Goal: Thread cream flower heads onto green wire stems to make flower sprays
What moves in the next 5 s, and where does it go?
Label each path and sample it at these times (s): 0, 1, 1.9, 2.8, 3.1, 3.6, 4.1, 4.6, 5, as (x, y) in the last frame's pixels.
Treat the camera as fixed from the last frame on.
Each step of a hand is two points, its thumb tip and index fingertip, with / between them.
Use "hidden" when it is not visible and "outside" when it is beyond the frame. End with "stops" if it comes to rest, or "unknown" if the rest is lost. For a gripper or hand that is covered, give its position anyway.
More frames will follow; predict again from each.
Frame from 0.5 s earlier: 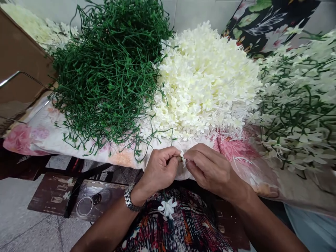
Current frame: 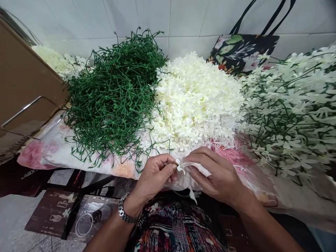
green stem with cream flowers: (180, 169) (178, 167) (183, 170) (180, 171) (181, 172) (182, 169) (183, 164) (180, 157) outside
left hand: (179, 165)/(177, 171) (176, 162)/(176, 167) (177, 170)/(181, 175) (175, 167)/(176, 175) (176, 166)/(177, 172) (177, 165)/(180, 174) (181, 159)/(178, 167) (178, 149)/(175, 144) (170, 161)/(174, 161)
right hand: (190, 166)/(184, 164) (185, 161)/(181, 166) (188, 165)/(185, 171) (187, 167)/(182, 171) (193, 168)/(189, 167) (188, 166)/(184, 169) (194, 162)/(189, 161) (207, 163)/(199, 167) outside

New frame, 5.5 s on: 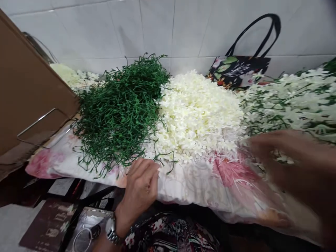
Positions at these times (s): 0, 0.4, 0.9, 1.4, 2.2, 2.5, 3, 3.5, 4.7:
green wire stem: (167, 160) (160, 161) (168, 158) (173, 176) (188, 165) (189, 162) (178, 164) (180, 170) (174, 166)
left hand: (154, 170)/(162, 170) (151, 171)/(158, 174) (151, 169)/(159, 164) (177, 173)/(185, 179) (179, 165)/(188, 162) (181, 162)/(188, 164) (186, 164)/(193, 166) (183, 168)/(193, 170) (189, 169)/(188, 169)
right hand: (246, 148)/(237, 150) (172, 155)/(175, 160) (186, 152)/(186, 160) (182, 182)/(177, 187) (207, 170)/(207, 178) (209, 172)/(208, 175) (207, 171)/(204, 174) (201, 171)/(197, 175) (201, 172)/(195, 173)

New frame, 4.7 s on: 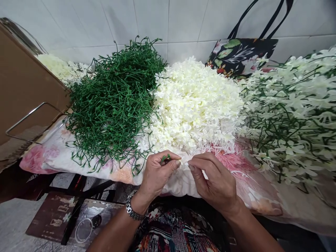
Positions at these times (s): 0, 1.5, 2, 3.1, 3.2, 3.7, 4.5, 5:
green wire stem: (166, 159) (165, 171) (170, 177) stops
cream flower head: (184, 161) (182, 171) (189, 174) (182, 172) (182, 171) (178, 168) (184, 173) (185, 173)
left hand: (182, 162)/(181, 162) (180, 170)/(181, 173) (179, 172)/(189, 177) (174, 174)/(179, 185) (173, 174)/(177, 185) (173, 171)/(171, 183) (178, 171)/(181, 182) (178, 171)/(182, 180)
right hand: (194, 165)/(188, 166) (186, 172)/(180, 171) (195, 173)/(196, 180) (187, 171)/(184, 177) (186, 171)/(184, 177) (183, 168)/(181, 177) (192, 175)/(187, 176) (190, 172)/(188, 177)

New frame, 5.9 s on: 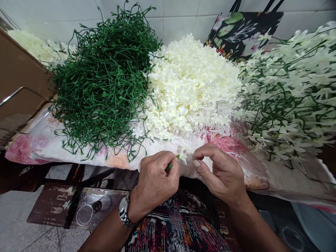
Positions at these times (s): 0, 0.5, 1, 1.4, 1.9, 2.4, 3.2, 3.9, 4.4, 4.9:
green wire stem: (170, 166) (172, 168) (172, 167) (169, 162) (181, 167) (170, 155) (171, 154) (176, 165) (171, 164) (170, 163)
cream flower head: (183, 156) (185, 159) (185, 160) (182, 156) (178, 171) (175, 187) (169, 191) (176, 202) (168, 205) (164, 205)
cream flower head: hidden hidden hidden hidden hidden hidden (184, 150) (183, 150) (184, 157) (187, 157)
left hand: (170, 160)/(174, 170) (171, 161)/(175, 171) (172, 160)/(176, 171) (172, 157)/(181, 152) (181, 169)/(191, 165) (170, 149)/(174, 150) (178, 148)/(177, 154) (183, 152)/(186, 157) (181, 153)/(182, 158) (182, 154)/(182, 158)
right hand: (194, 160)/(193, 161) (191, 164)/(189, 167) (189, 165)/(188, 170) (198, 160)/(193, 160) (191, 167)/(187, 171) (216, 146)/(212, 149) (207, 138)/(204, 143) (193, 151)/(188, 154) (190, 157)/(185, 158) (189, 156)/(185, 157)

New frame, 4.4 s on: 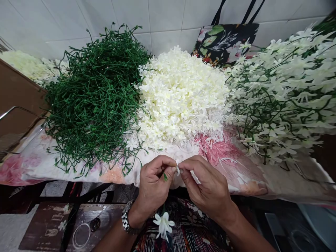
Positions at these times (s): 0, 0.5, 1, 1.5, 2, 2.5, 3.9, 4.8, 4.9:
green wire stem: (165, 177) (164, 177) (173, 191) (167, 198) (169, 195) (168, 196) (173, 198) (173, 200) (175, 194)
cream flower head: (164, 224) (159, 226) (191, 214) (176, 230) (180, 216) (178, 217) (182, 214) (185, 225) (189, 212)
cream flower head: (178, 169) (181, 169) (188, 167) (181, 168) (178, 165) (174, 164) (176, 167) (184, 167) (184, 163)
left hand: (176, 165)/(176, 170) (176, 167)/(176, 170) (172, 166)/(181, 173) (173, 166)/(178, 174) (173, 165)/(175, 176) (170, 164)/(172, 175) (170, 166)/(173, 179) (177, 164)/(180, 176) (176, 161)/(179, 170)
right hand: (184, 168)/(179, 170) (183, 169)/(179, 169) (189, 167)/(189, 171) (188, 168)/(183, 173) (185, 162)/(181, 170) (178, 162)/(174, 168) (181, 166)/(177, 171) (190, 165)/(186, 169) (191, 165)/(187, 163)

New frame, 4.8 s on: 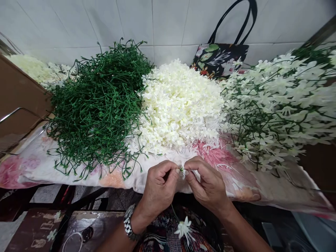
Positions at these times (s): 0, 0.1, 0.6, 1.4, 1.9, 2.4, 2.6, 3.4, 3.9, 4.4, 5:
cream flower head: (184, 228) (188, 215) hidden hidden hidden hidden hidden hidden hidden hidden hidden
green wire stem: hidden hidden hidden (136, 155) (131, 163) (129, 164) (118, 165) (183, 144) (150, 165) (149, 173) (154, 175)
cream flower head: hidden hidden hidden hidden hidden hidden hidden hidden (163, 157) (162, 163) (165, 164)
left hand: (176, 169)/(179, 180) (176, 166)/(178, 175) (155, 156)/(157, 150) (141, 149)/(147, 143) (124, 149)/(129, 144) (119, 148)/(125, 139) (105, 156)/(109, 144) (175, 147)/(181, 150) (168, 155)/(162, 155) (164, 159)/(160, 160) (167, 159)/(162, 161)
right hand: (189, 169)/(185, 173) (189, 170)/(186, 168) (334, 85)/(321, 83) (292, 106)/(290, 98) (162, 159)/(154, 158) (142, 152)/(128, 145) (153, 162)/(146, 162) (198, 151)/(196, 156) (186, 161)/(180, 164) (191, 163)/(189, 168) (191, 167)/(190, 173)

